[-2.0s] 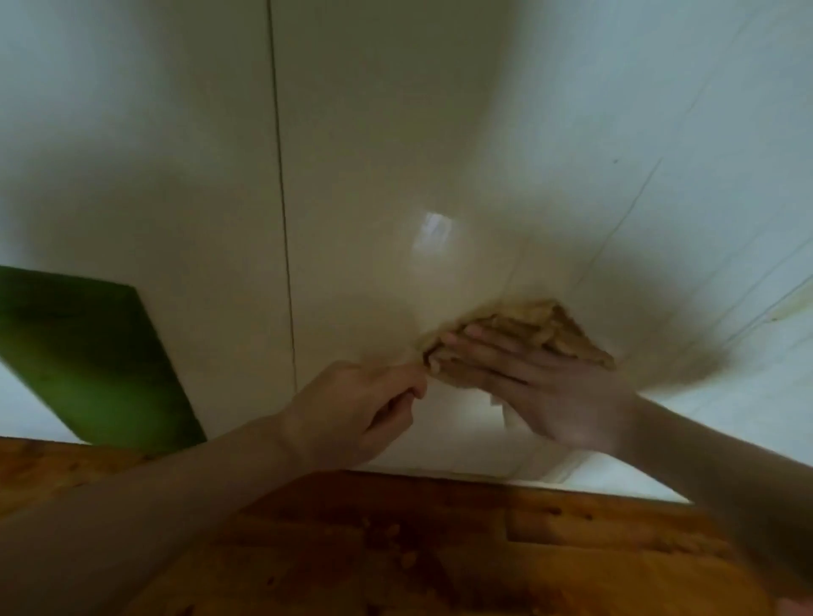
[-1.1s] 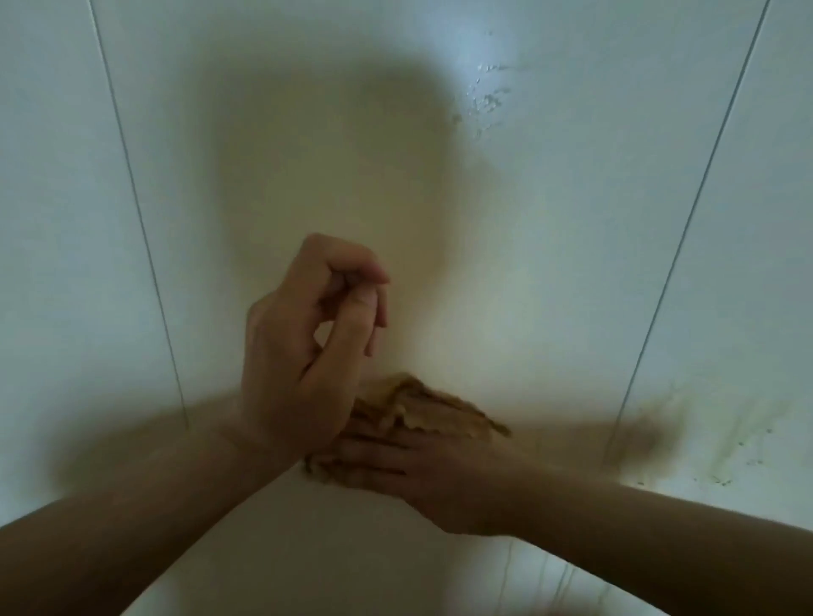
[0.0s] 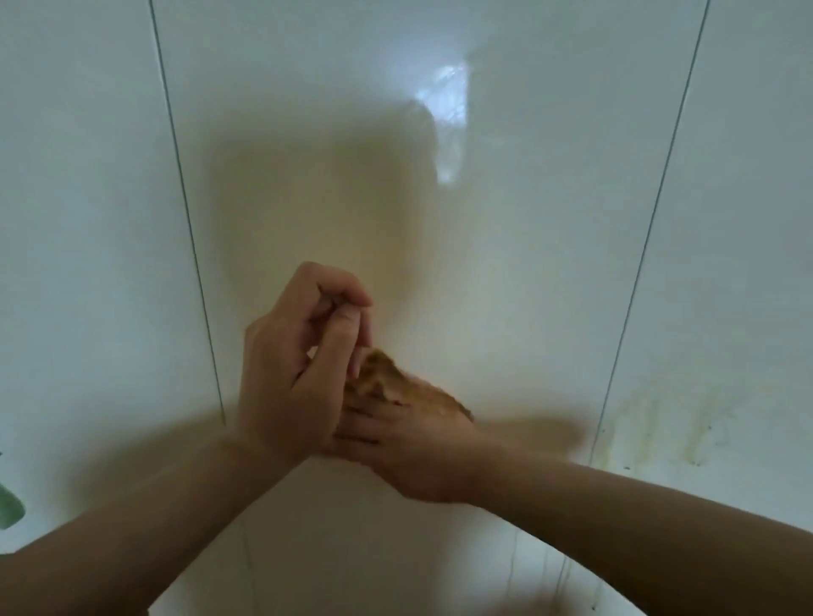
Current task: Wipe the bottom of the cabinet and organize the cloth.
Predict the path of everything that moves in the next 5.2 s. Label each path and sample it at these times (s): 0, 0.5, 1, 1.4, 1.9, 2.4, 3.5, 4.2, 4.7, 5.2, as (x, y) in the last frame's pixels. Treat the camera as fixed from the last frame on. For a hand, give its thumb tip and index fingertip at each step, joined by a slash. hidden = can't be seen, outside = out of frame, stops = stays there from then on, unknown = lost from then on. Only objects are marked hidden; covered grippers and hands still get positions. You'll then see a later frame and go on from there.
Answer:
tan striped cleaning cloth: (394, 400) (505, 438) (681, 353) (661, 452) (773, 432) (773, 421) (688, 494) (706, 598) (775, 542) (759, 523)
left hand: (327, 282)/(362, 287) (439, 413)/(446, 416) (548, 468)/(559, 473) (583, 488)/(589, 494) (700, 440)/(715, 447) (781, 403)/(792, 408) outside/(809, 462) (731, 492)/(742, 510) (734, 523)/(744, 544) (718, 519)/(727, 539)
right hand: (377, 430)/(323, 414) (502, 453)/(450, 429) (643, 362)/(640, 311) (650, 472)/(617, 439) (748, 453)/(740, 401) (744, 446)/(723, 396) (696, 537)/(667, 492) (768, 601)/(757, 599) (792, 550)/outside (748, 520)/(782, 506)

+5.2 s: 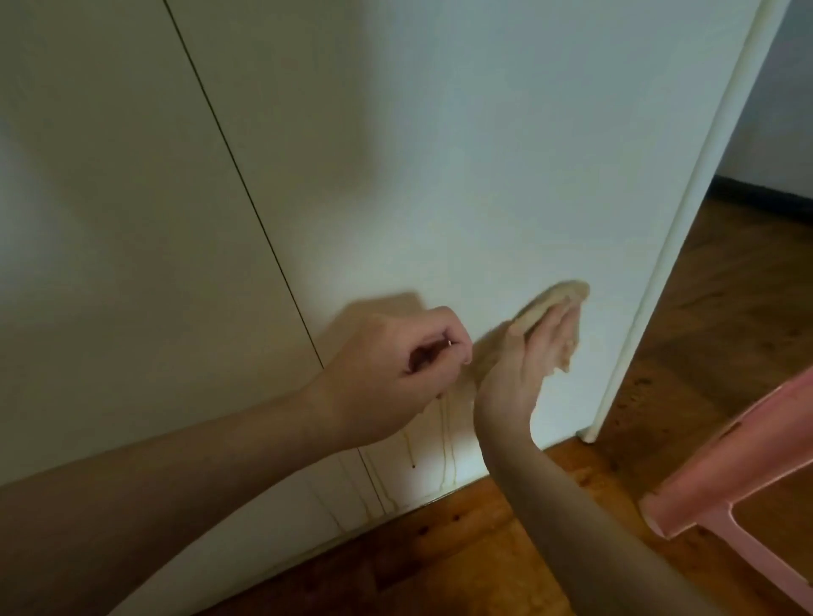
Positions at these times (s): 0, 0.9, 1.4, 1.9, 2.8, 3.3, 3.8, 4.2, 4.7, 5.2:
tan striped cleaning cloth: (540, 324) (439, 436) (414, 405) (358, 489) (363, 500) (315, 519) (144, 594) (103, 570) outside outside
left hand: (452, 343)/(459, 364) (353, 443)/(358, 460) (326, 420)/(327, 448) (251, 458)/(260, 473) (163, 491)/(167, 509) (96, 506)/(104, 522) (28, 537)/(35, 553) outside outside outside
right hand: (526, 325)/(565, 298) (440, 420)/(477, 413) (397, 394)/(406, 394) (379, 454)/(353, 455) (344, 488)/(347, 478) (340, 481)/(314, 493) (181, 539)/(138, 542) (125, 509)/(80, 518) outside outside

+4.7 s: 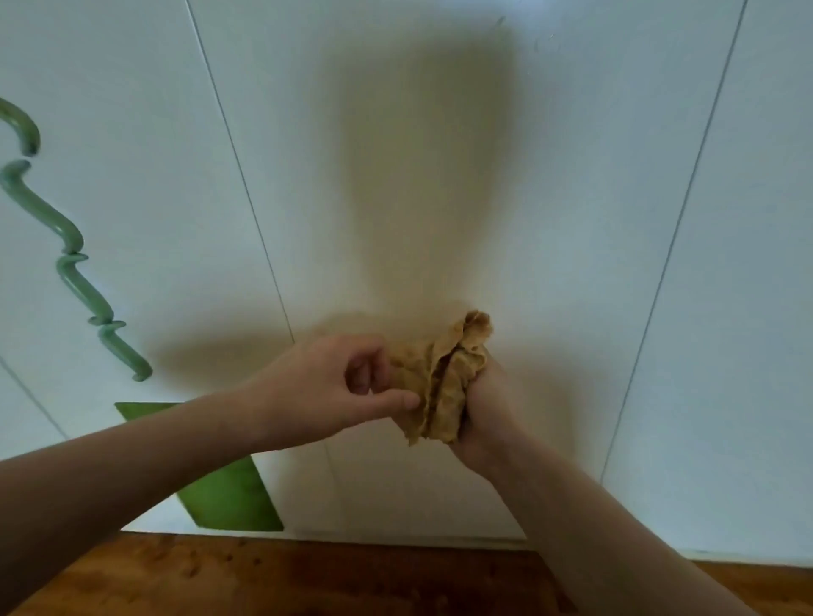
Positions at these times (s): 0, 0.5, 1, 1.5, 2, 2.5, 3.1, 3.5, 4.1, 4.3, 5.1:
tan striped cleaning cloth: (440, 377) (501, 315) (433, 91) hidden hidden hidden hidden hidden hidden hidden hidden
left hand: (417, 399)/(379, 391) (451, 233)/(452, 253) outside unknown
right hand: (455, 333)/(404, 359) (544, 274)/(506, 269) outside unknown

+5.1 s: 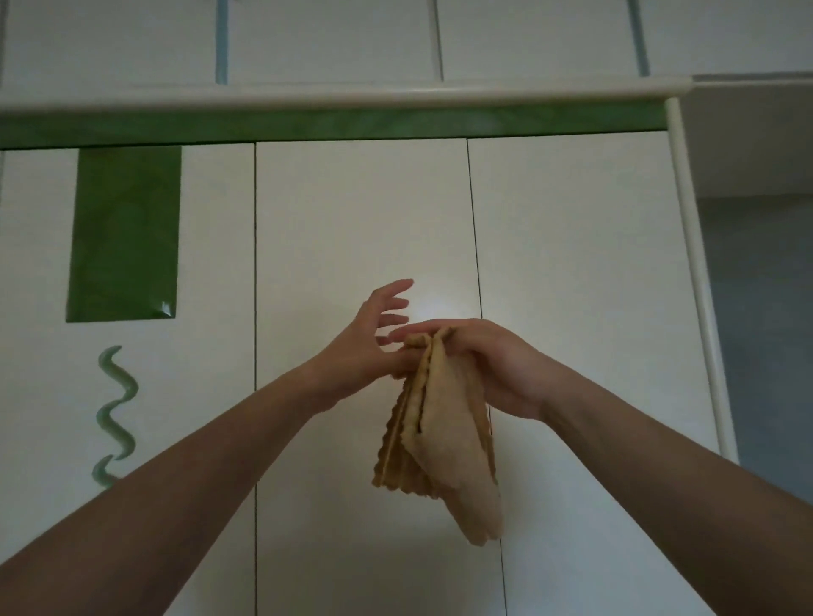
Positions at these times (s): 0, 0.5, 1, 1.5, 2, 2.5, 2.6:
tan striped cleaning cloth: (442, 432) (506, 434) (685, 469) outside outside outside outside
left hand: (442, 352)/(418, 283) (464, 423)/(461, 418) (635, 409)/(631, 413) outside outside outside outside
right hand: (441, 347)/(398, 342) (502, 365)/(507, 373) (731, 413)/(735, 418) outside outside outside outside

